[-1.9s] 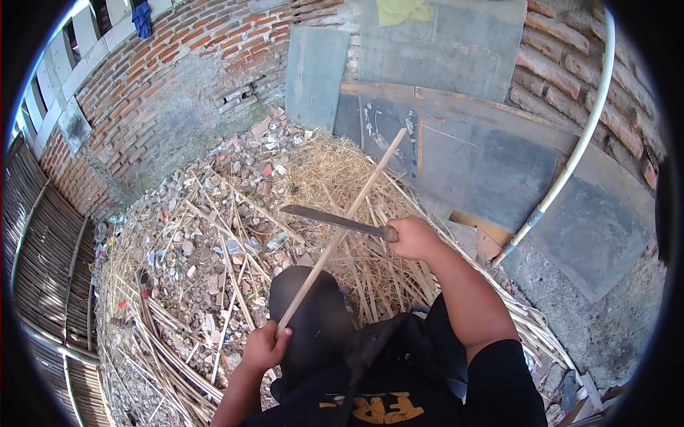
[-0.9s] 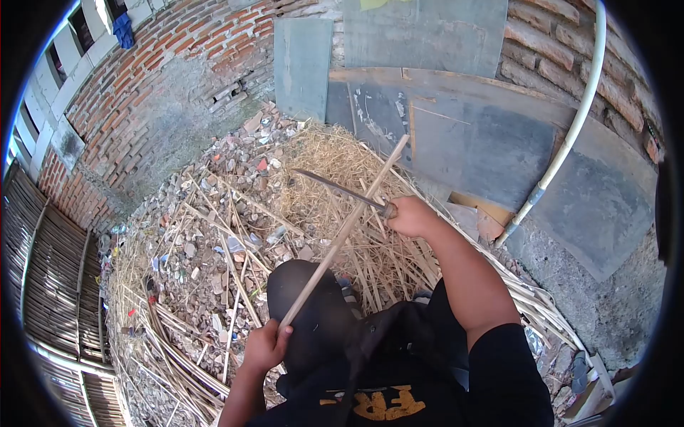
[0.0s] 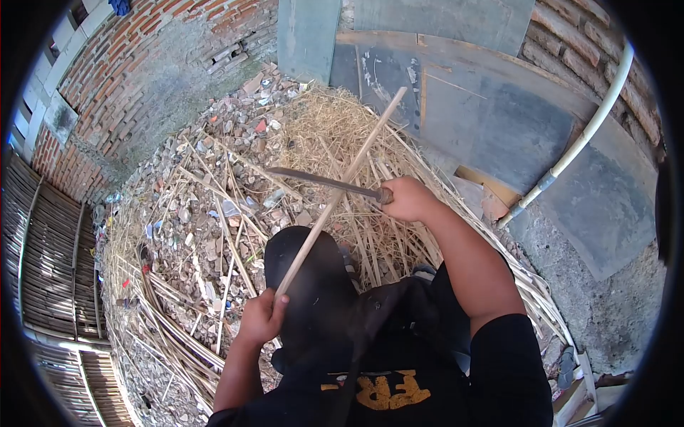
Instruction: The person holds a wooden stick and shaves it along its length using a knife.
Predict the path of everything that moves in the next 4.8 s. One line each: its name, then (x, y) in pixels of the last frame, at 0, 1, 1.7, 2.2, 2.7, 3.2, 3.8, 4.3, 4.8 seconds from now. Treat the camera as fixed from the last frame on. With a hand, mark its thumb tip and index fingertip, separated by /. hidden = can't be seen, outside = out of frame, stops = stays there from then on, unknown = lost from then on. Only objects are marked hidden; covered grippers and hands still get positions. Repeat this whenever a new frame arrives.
long knife with wooden handle: (332, 184) (333, 178) (346, 151) (336, 172) (338, 164) (319, 210) (317, 209) (327, 180) (329, 180)
right hand: (388, 209)/(386, 204) (387, 205)/(386, 196) (391, 190)/(390, 183) (386, 200)/(389, 195) (389, 198)/(390, 193) (385, 218)/(379, 207) (382, 218)/(379, 208) (386, 207)/(385, 198) (383, 205)/(385, 201)

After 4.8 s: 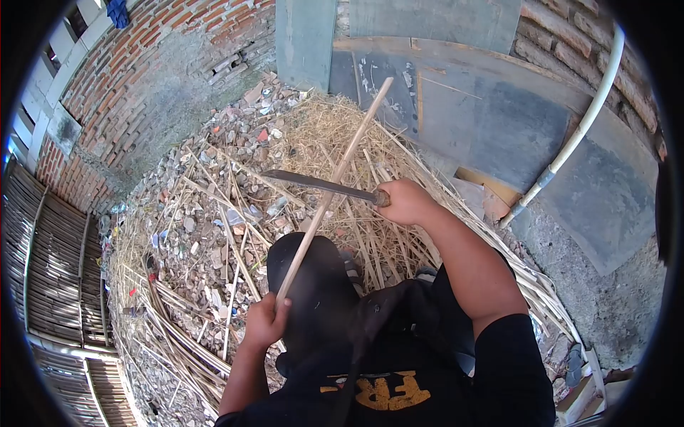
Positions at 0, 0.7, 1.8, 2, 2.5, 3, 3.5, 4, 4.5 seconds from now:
long knife with wooden handle: (327, 186) (333, 166) (316, 209) (318, 199) (311, 216) (315, 212) (317, 214) (309, 223) (307, 233)
right hand: (381, 209)/(383, 204) (386, 200)/(387, 192) (376, 220)/(376, 211) (378, 217)/(376, 209) (378, 221)/(376, 214) (378, 218)/(378, 210) (383, 220)/(381, 213) (372, 228)/(371, 219) (375, 230)/(372, 224)

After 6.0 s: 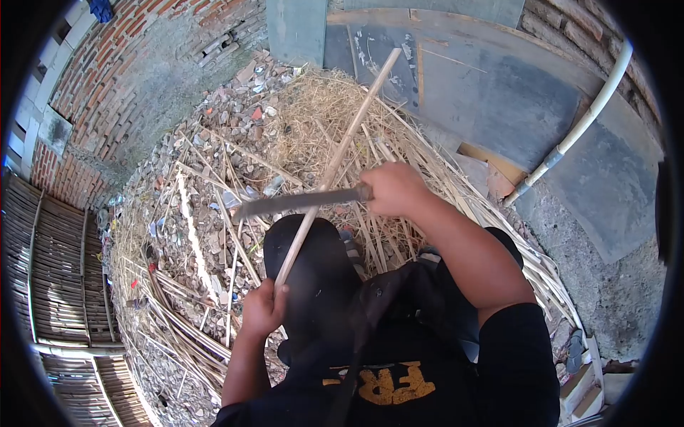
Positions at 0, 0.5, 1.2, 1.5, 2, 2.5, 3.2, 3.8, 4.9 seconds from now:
long thin wooden stick: (337, 160) (337, 164) (338, 158) (338, 160) (340, 162) (336, 159) (340, 160) (331, 159) (323, 157)
long knife with wooden handle: (306, 200) (306, 214) (355, 112) (359, 121) (330, 166) (339, 134) (326, 165) (326, 164) (340, 127)
right hand: (378, 200)/(374, 195) (377, 203)/(375, 196) (402, 157)/(409, 138) (418, 147)/(427, 133) (400, 183)/(401, 168) (405, 166)/(405, 156) (397, 184)/(392, 174) (394, 182)/(392, 171) (395, 168)/(394, 156)

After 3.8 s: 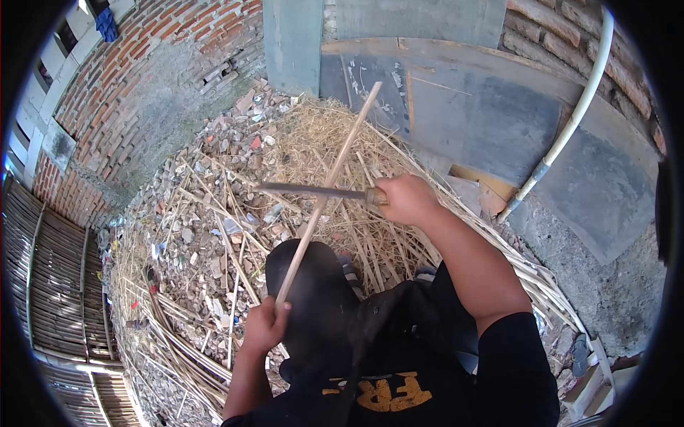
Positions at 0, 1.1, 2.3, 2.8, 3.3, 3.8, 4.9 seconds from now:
long thin wooden stick: (327, 187) (320, 185) (324, 195) (327, 196) (325, 216) (328, 211) (328, 210)
long knife with wooden handle: (323, 191) (334, 156) (328, 179) (347, 149) (372, 130) (324, 198) (322, 203)
left hand: (289, 303)/(275, 315) (286, 303)/(274, 315) (280, 319)/(270, 326) (276, 316)/(267, 322) (266, 332)/(257, 336) (272, 328)/(264, 333) (280, 325)/(272, 336)
right hand: (386, 206)/(384, 195) (386, 193)/(386, 182) (393, 196)/(388, 186) (403, 180)/(401, 171) (412, 172)/(411, 161) (387, 200)/(387, 197) (390, 209)/(388, 201)

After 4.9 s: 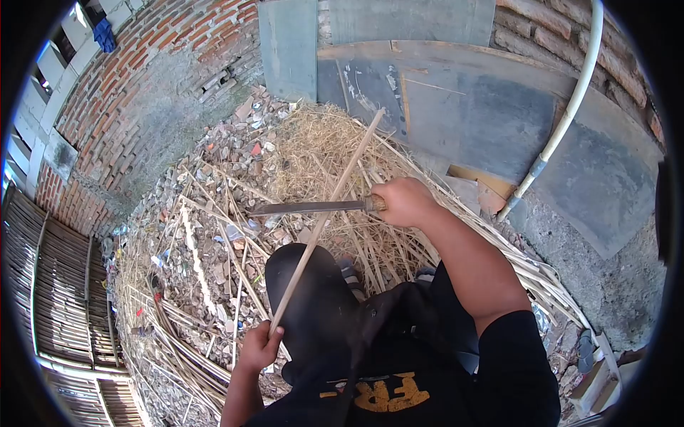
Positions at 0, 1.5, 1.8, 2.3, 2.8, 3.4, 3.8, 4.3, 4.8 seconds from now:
long knife with wooden handle: (318, 207) (336, 160) (311, 206) (312, 204) (330, 169) (311, 191) (319, 189) (320, 177) (305, 222)
right hand: (386, 211)/(383, 203) (386, 190)/(385, 181) (380, 214)/(375, 205) (379, 214)/(375, 206) (383, 195)/(380, 186) (372, 210)/(370, 201) (378, 208)/(374, 201) (380, 203)/(378, 197) (371, 216)/(368, 209)

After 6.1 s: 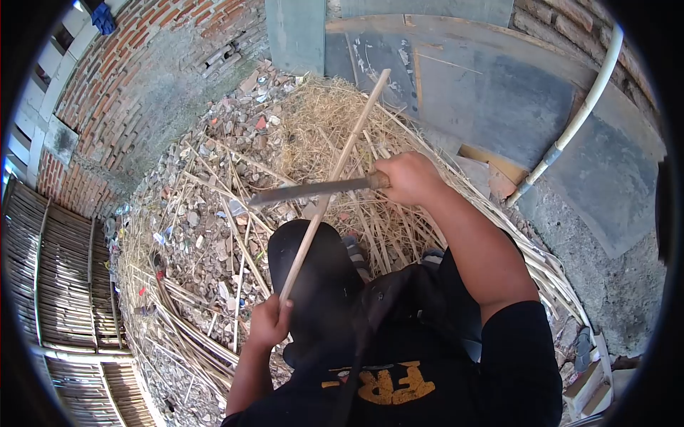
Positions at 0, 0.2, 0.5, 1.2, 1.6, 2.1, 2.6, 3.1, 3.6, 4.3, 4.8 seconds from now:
long knife with wooden handle: (320, 189) (355, 121) (323, 171) (332, 148) (327, 168) (323, 162) (345, 128) (358, 118) (314, 197) (309, 197) (328, 156)
right hand: (390, 183)/(385, 176) (401, 159)/(401, 147) (391, 183)/(390, 173) (397, 172)/(396, 160) (396, 177)/(395, 168) (392, 180)/(388, 170) (403, 165)/(402, 155) (404, 157)/(405, 147) (387, 191)/(383, 182) (383, 194)/(380, 185) (394, 180)/(392, 169)

